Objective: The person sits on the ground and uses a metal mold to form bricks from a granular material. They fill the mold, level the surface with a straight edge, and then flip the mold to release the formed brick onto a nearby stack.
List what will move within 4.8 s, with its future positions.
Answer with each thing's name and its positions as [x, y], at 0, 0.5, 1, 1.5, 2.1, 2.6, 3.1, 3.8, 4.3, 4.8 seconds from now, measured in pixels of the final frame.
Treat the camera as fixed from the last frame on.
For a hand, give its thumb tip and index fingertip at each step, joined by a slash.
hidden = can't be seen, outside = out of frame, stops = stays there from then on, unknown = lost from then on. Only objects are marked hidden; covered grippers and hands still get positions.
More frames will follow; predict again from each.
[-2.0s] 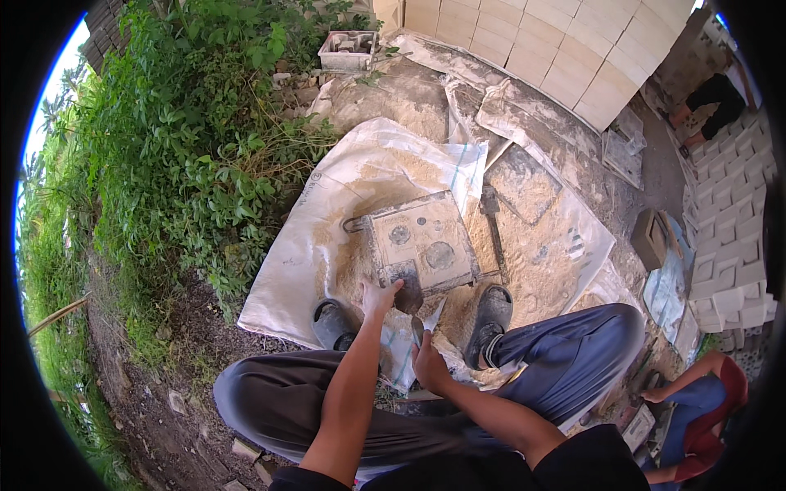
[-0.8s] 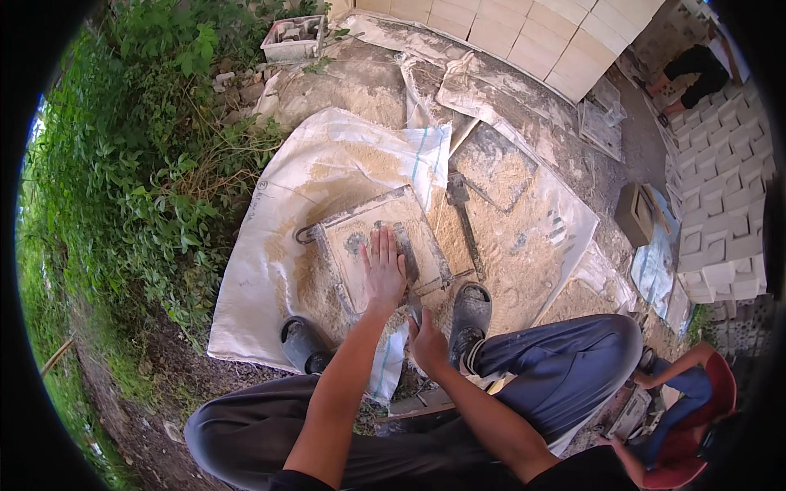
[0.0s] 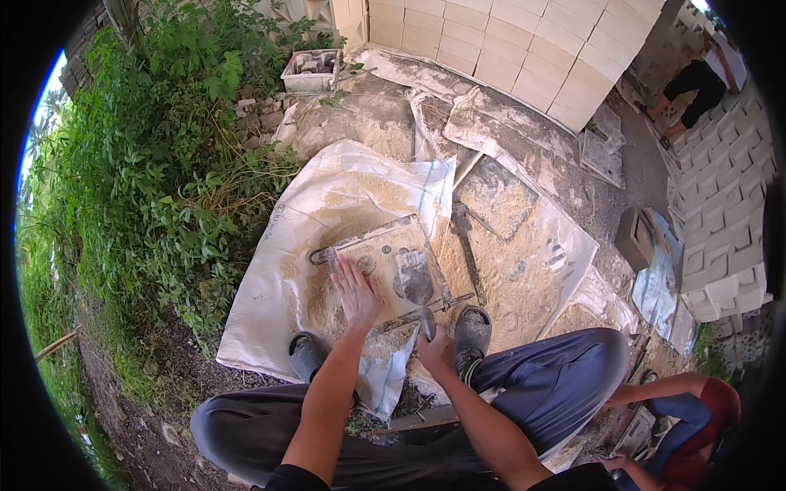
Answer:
metal trowel: [418, 288] [474, 262] [475, 274] [453, 284] [379, 322] [389, 347] [352, 271] [385, 334] [379, 312] [404, 301]
left hand: [376, 277]/[357, 258] [457, 277]/[455, 255] [375, 278]/[359, 257] [362, 309]/[348, 292] [367, 302]/[354, 301] [382, 331]/[351, 326] [352, 254]/[305, 256] [380, 320]/[330, 321] [331, 314]/[315, 301] [351, 321]/[345, 309]
right hand: [422, 333]/[434, 333] [464, 301]/[472, 304] [461, 301]/[474, 299] [447, 298]/[454, 305] [380, 337]/[392, 344] [392, 364]/[404, 372] [356, 284]/[366, 297] [388, 350]/[398, 355] [382, 332]/[390, 336] [404, 320]/[403, 332]

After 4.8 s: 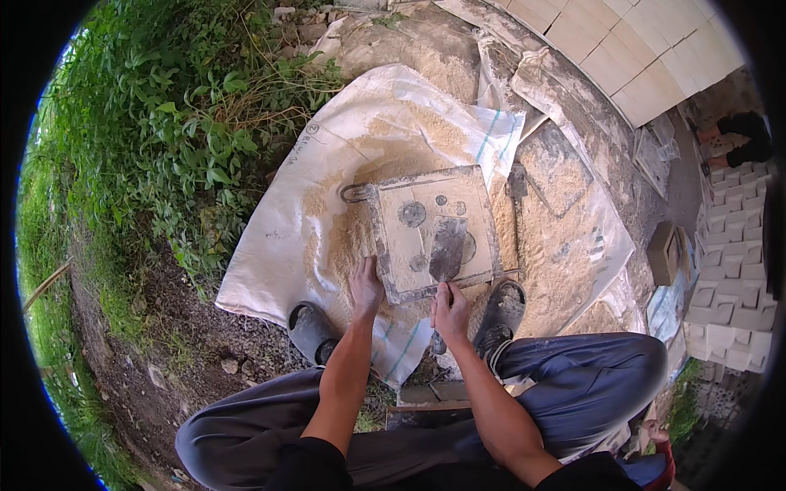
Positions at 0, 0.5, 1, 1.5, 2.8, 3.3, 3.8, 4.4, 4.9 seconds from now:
metal trowel: [446, 261] [488, 250] [486, 249] [461, 257] [499, 251] [492, 251] stops
left hand: [374, 271]/[369, 256] [435, 175]/[433, 178] [384, 190]/[373, 168] [385, 264]/[377, 242] [443, 227]/[443, 199] [362, 241]/[349, 217] [400, 298]/[379, 273] [434, 311]/[438, 298] [372, 291]/[368, 284]
right hand: [442, 283]/[438, 297] [477, 270]/[465, 281] [474, 269]/[463, 281] [455, 279]/[448, 294] [488, 270]/[476, 280] [482, 270]/[469, 283] stops

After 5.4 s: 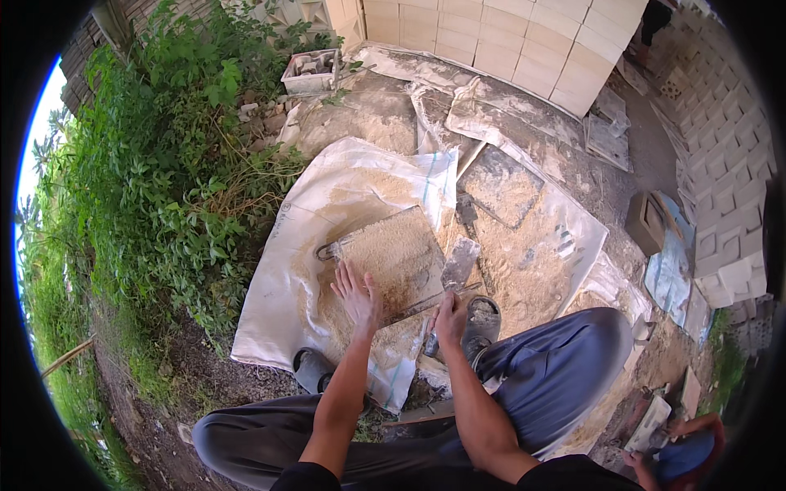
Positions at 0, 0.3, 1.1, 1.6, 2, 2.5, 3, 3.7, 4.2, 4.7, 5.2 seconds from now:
metal trowel: [457, 274] [472, 269] [468, 273] [454, 269] [465, 266] [472, 270] [440, 280] [398, 292] [446, 238] [423, 237] [434, 266]
left hand: [376, 276]/[359, 261] [413, 272]/[393, 251] [406, 304]/[403, 287] [329, 277]/[328, 276] [387, 257]/[365, 237] [430, 279]/[427, 257] [378, 303]/[357, 288] [362, 296]/[352, 285] [432, 274]/[426, 249] [418, 237]/[406, 214] [433, 266]/[417, 243]
right hand: [451, 291]/[442, 302] [464, 286]/[454, 299] [462, 290]/[453, 302] [450, 288]/[441, 295] [458, 288]/[449, 298] [465, 287]/[456, 298] [443, 295]/[439, 306] [401, 306]/[408, 312] [448, 255]/[456, 256] [427, 256]/[431, 236] [437, 293]/[441, 271]

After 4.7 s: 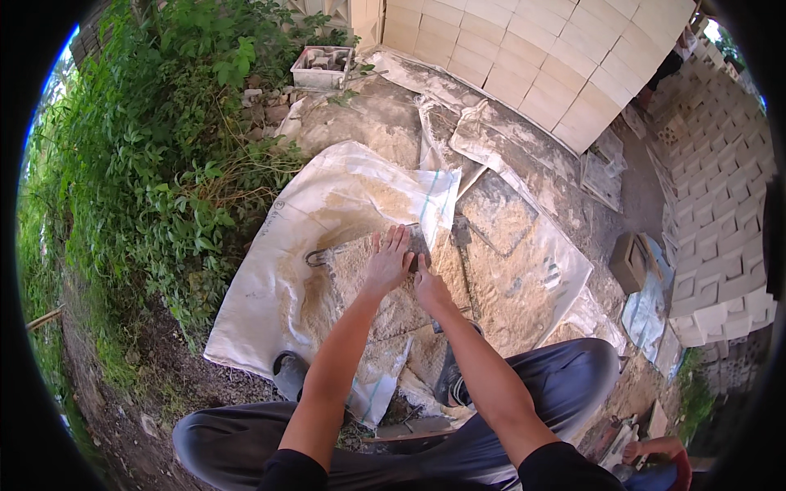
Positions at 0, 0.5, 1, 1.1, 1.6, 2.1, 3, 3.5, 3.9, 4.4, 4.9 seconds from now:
metal trowel: [416, 255] [424, 286] [433, 318] [438, 327] [417, 257] [427, 276] [442, 337] [395, 247] [401, 275] [414, 318] [425, 343]
left hand: [411, 255]/[401, 230] [423, 286]/[410, 261] [432, 321]/[419, 295] [435, 332]/[423, 307] [416, 259]/[406, 236] [423, 269]/[410, 245] [441, 339]/[428, 314] [395, 245]/[382, 223] [400, 273]/[388, 248] [412, 317]/[398, 292] [423, 340]/[410, 314]
right hand: [418, 275]/[424, 255] [425, 313]/[430, 291] [433, 348]/[438, 326] [438, 358]/[441, 336] [420, 285]/[423, 269] [428, 296]/[431, 277] [449, 364]/[451, 341] [397, 271]/[402, 253] [400, 300]/[407, 280] [414, 348]/[421, 326] [426, 371]/[432, 348]

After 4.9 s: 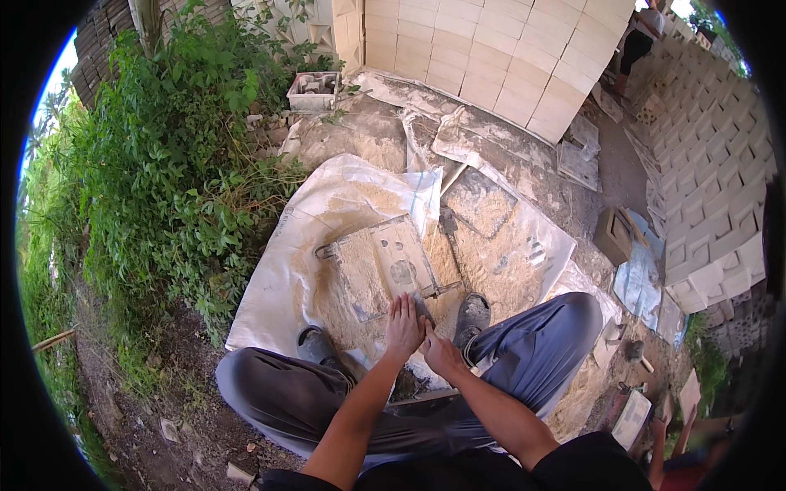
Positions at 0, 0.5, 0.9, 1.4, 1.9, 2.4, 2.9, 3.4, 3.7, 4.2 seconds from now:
metal trowel: [424, 314] [410, 245] [428, 291] [432, 287] [403, 260] [432, 328] [378, 238] [384, 273] [397, 302] [407, 289]
left hand: [423, 312]/[409, 290] [410, 245]/[398, 225] [427, 289]/[415, 268] [429, 286]/[416, 262] [401, 260]/[392, 240] [429, 327]/[418, 305] [378, 241]/[367, 221] [384, 275]/[373, 254] [397, 304]/[384, 283] [406, 291]/[394, 269]
right hand: [427, 338]/[430, 318] [413, 264]/[415, 247] [430, 316]/[435, 295] [432, 312]/[436, 290] [404, 282]/[407, 266] [432, 350]/[436, 330] [377, 258]/[383, 243] [385, 300]/[391, 281] [398, 329]/[403, 309] [409, 315]/[413, 296]

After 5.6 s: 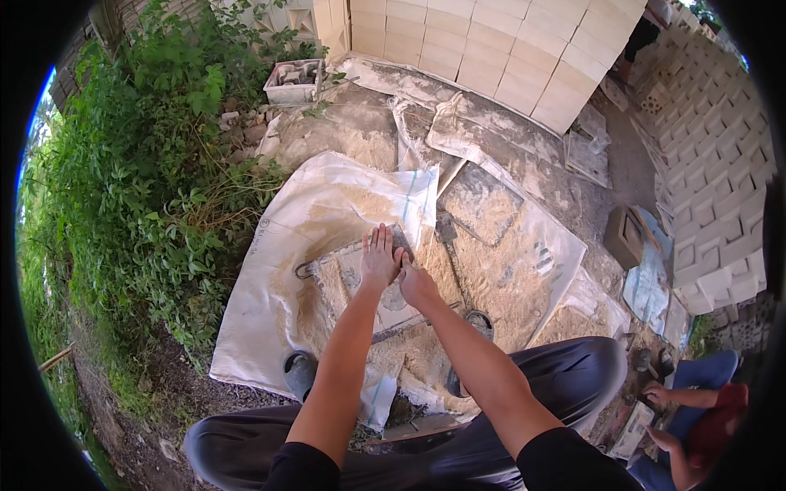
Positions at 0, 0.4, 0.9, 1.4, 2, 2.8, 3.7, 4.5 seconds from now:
metal trowel: [402, 248] [426, 298] [409, 304] [382, 285] [408, 336] [350, 300] [378, 331] [363, 306]
left hand: [401, 250]/[388, 228] [424, 300]/[411, 276] [408, 303]/[391, 278] [381, 288]/[367, 266] [404, 332]/[388, 310] [351, 299]/[339, 276] [377, 328]/[361, 304] [362, 306]/[348, 285]
right hand: [403, 272]/[407, 254] [427, 326]/[430, 305] [411, 332]/[415, 310] [385, 315]/[388, 295] [406, 362]/[410, 341] [351, 329]/[360, 305] [378, 362]/[384, 338] [363, 334]/[370, 311]

